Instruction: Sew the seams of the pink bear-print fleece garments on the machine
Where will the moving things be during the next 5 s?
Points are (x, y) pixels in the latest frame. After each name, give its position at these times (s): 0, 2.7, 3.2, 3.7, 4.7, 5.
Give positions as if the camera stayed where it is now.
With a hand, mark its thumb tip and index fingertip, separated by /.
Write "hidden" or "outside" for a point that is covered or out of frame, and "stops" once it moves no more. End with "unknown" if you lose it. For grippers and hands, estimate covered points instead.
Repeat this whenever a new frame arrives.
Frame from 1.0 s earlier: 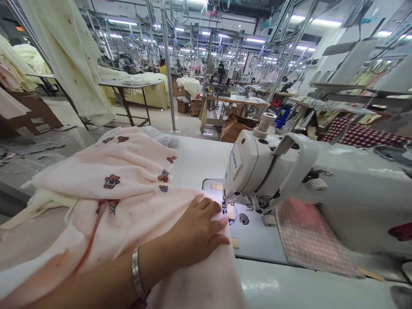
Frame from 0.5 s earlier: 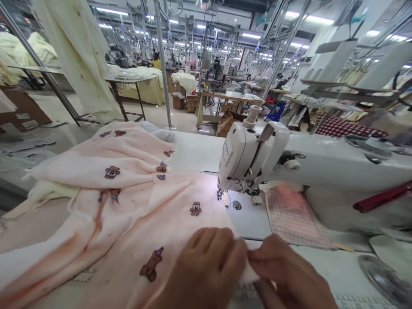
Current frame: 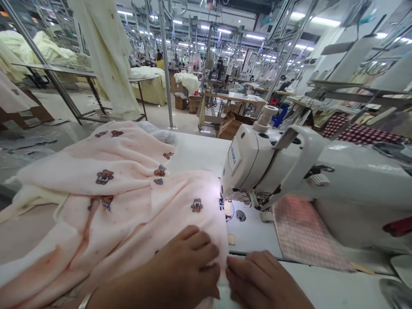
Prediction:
pink bear-print fleece garment: (135, 215) hidden (110, 233) (97, 241) (111, 247) (103, 257)

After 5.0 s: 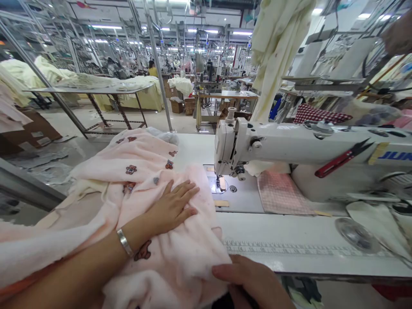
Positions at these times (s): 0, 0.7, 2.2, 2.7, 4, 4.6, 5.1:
pink bear-print fleece garment: (145, 206) (151, 200) (150, 202) (144, 209) (155, 185) (154, 176) (145, 186)
left hand: (195, 209)/(199, 192) (207, 197)/(206, 202) (210, 209)/(209, 212) (213, 227)/(214, 223) (216, 197)/(218, 193) (213, 179)/(213, 178) (209, 203)/(218, 195)
right hand: (232, 280)/(214, 271) (220, 255)/(215, 260) (215, 271)/(212, 275) (219, 267)/(214, 273) (226, 212)/(220, 215) (224, 194)/(219, 191) (151, 229)/(139, 215)

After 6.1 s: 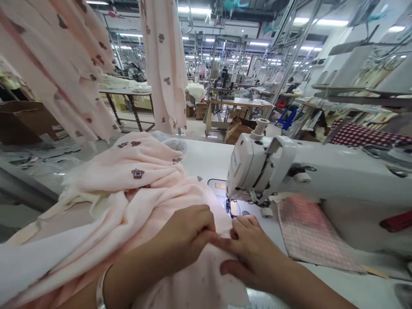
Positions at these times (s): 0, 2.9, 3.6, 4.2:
pink bear-print fleece garment: (145, 215) (147, 193) (151, 213) (148, 217)
left hand: (210, 235)/(207, 242) (204, 220)/(215, 214) (225, 239)/(229, 222) (231, 243)/(231, 222)
right hand: (221, 269)/(212, 242) (239, 207)/(243, 205) (252, 225)/(243, 213) (239, 253)/(235, 219)

